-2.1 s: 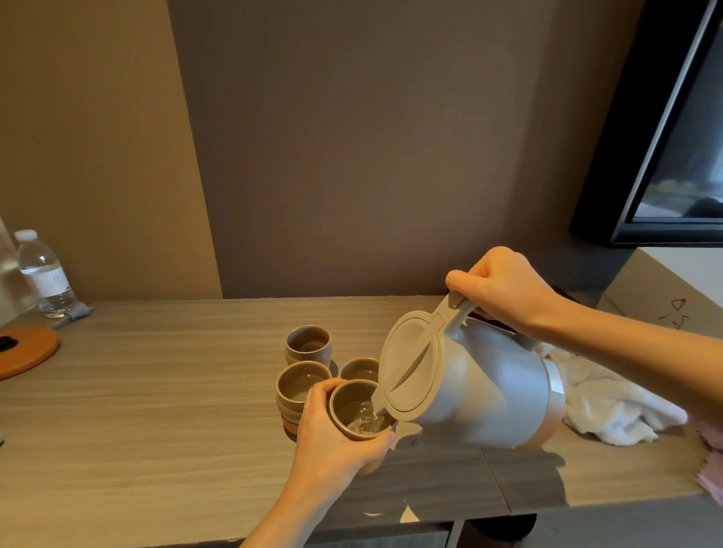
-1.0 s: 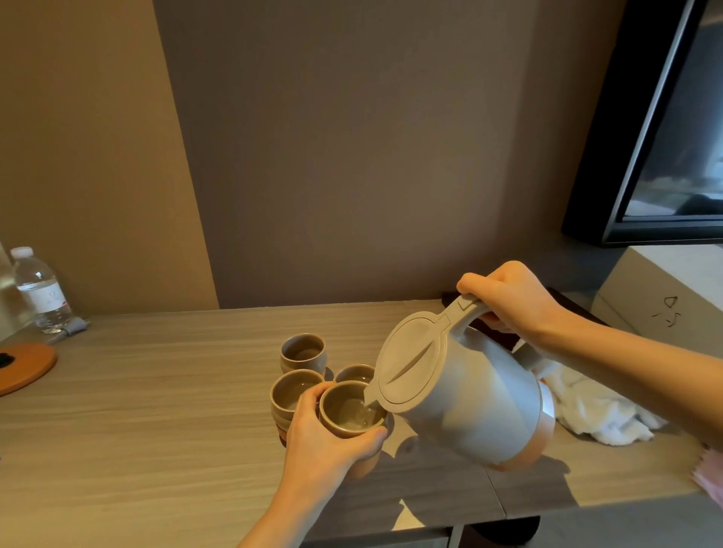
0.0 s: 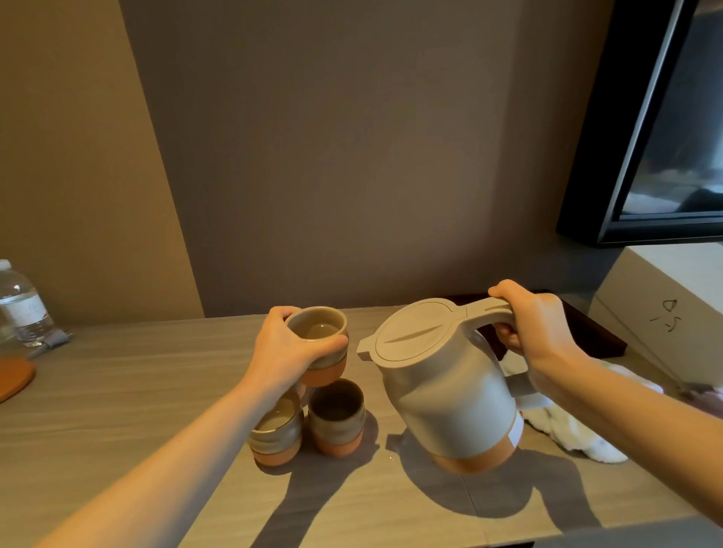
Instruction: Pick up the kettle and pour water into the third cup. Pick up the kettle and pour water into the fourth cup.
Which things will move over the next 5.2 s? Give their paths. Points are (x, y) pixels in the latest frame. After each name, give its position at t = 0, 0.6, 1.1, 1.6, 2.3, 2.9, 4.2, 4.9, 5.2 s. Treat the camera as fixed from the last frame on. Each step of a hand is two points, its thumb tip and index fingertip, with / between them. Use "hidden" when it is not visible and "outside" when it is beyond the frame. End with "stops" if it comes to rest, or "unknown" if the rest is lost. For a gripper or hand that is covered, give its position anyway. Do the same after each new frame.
grey kettle with orange base: (447, 386) (456, 384) (454, 386) (440, 388) (429, 388) (429, 380) (435, 402) (429, 407) (427, 404)
glazed ceramic cup with terracotta base: (319, 343) (343, 344) (347, 359) (337, 361) stops
glazed ceramic cup with terracotta base: (281, 368) (281, 368) (281, 368) (281, 368) (284, 369) (270, 330) (314, 389) (312, 404) (310, 406)
left hand: (347, 337)/(306, 306) (365, 339)/(329, 312) (366, 363)/(333, 334) (325, 355)/(307, 328) (303, 381)/(269, 358) (292, 330)/(259, 306) (347, 424)/(317, 336) (350, 446)/(329, 366) (348, 451)/(329, 372)
right hand: (492, 286)/(484, 313) (496, 296)/(487, 316) (492, 303)/(489, 322) (477, 304)/(472, 325) (466, 304)/(458, 326) (469, 289)/(464, 312) (452, 283)/(455, 320) (417, 288)/(428, 328) (408, 286)/(422, 330)

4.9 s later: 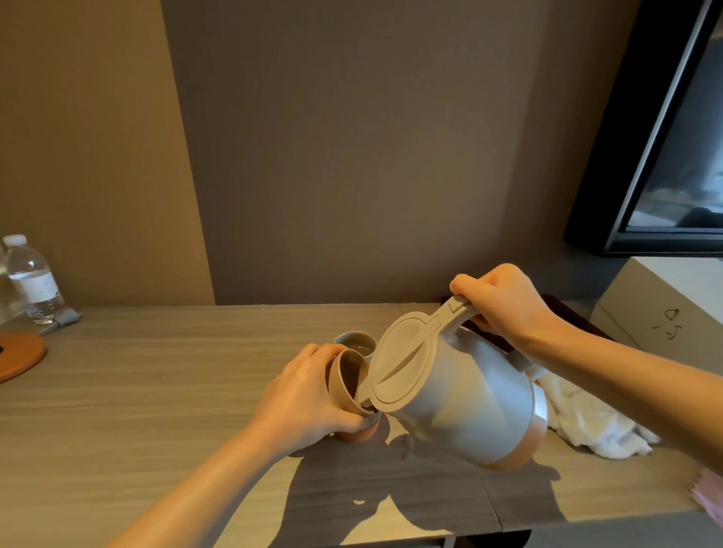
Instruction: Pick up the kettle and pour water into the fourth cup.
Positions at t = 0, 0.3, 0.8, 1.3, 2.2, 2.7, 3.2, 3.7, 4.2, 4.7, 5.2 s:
grey kettle with orange base: (459, 392) (460, 388) (462, 394) (464, 397) (463, 392) (463, 386) (464, 378) (465, 377) (458, 376) (456, 375) (453, 372)
glazed ceramic cup with terracotta base: (348, 384) (348, 387) (346, 400) (348, 402) (345, 402) (342, 399) (342, 397) (340, 404) (335, 411) (331, 414) (329, 423)
left hand: (384, 426)/(358, 352) (382, 430)/(359, 357) (381, 441)/(358, 370) (384, 446)/(358, 374) (385, 441)/(356, 371) (385, 436)/(353, 369) (388, 433)/(349, 368) (388, 439)/(349, 376) (384, 441)/(343, 379) (383, 439)/(339, 379) (383, 442)/(337, 385)
right hand: (450, 280)/(459, 318) (444, 277)/(457, 318) (435, 285)/(458, 318) (437, 291)/(461, 322) (432, 289)/(450, 317) (427, 279)/(452, 312) (425, 268)/(454, 302) (420, 267)/(450, 301) (413, 267)/(454, 290) (406, 267)/(448, 293) (400, 267)/(447, 289)

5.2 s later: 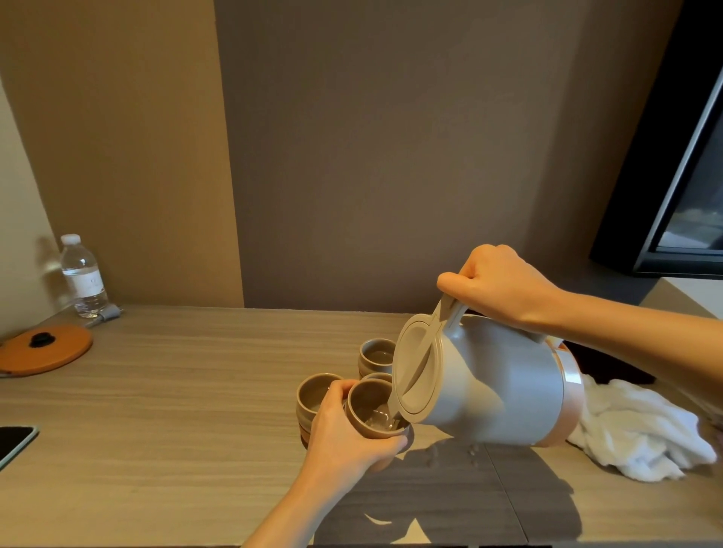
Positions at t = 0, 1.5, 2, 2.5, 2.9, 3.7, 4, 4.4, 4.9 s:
grey kettle with orange base: (488, 379) (490, 377) (490, 377) (486, 382) (482, 388) (471, 389) (458, 380) (460, 379) (461, 386)
glazed ceramic cup with terracotta base: (376, 417) (379, 425) (380, 427) (375, 417) (364, 394) (345, 336) (334, 337) (330, 355) (333, 359)
left hand: (415, 444)/(370, 388) (418, 451)/(369, 394) (419, 455)/(371, 397) (414, 445)/(368, 389) (400, 412)/(359, 366) (366, 336)/(337, 305) (353, 335)/(323, 309) (345, 366)/(318, 338) (350, 373)/(320, 338)
right hand: (438, 277)/(484, 300) (436, 277)/(480, 298) (436, 280)/(479, 291) (448, 274)/(488, 301) (492, 273)/(510, 302) (522, 312)/(521, 335) (505, 305)/(500, 327) (504, 307)/(499, 329) (506, 314)/(499, 335)

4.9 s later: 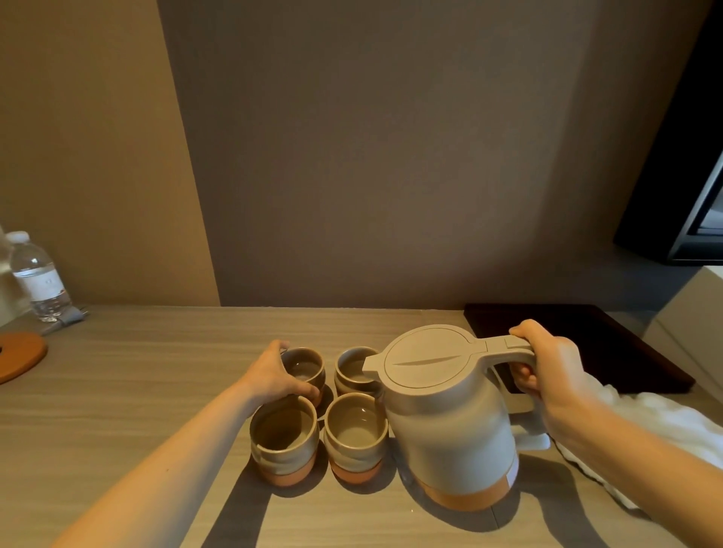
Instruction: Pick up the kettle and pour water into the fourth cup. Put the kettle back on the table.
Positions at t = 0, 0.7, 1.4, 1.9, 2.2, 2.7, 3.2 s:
grey kettle with orange base: (450, 419) (472, 431) (479, 412) (469, 413) (465, 413) (460, 405) (464, 407)
left hand: (321, 392)/(290, 347) (404, 357)/(385, 363) (456, 351)/(427, 353) (461, 361)/(424, 353) (464, 363)/(421, 353) (453, 360)/(422, 348) (455, 367)/(421, 359)
right hand: (509, 326)/(499, 354) (536, 332)/(527, 361) (559, 329)/(550, 352) (546, 343)/(538, 365) (541, 352)/(537, 373) (542, 346)/(529, 370) (565, 363)/(537, 378)

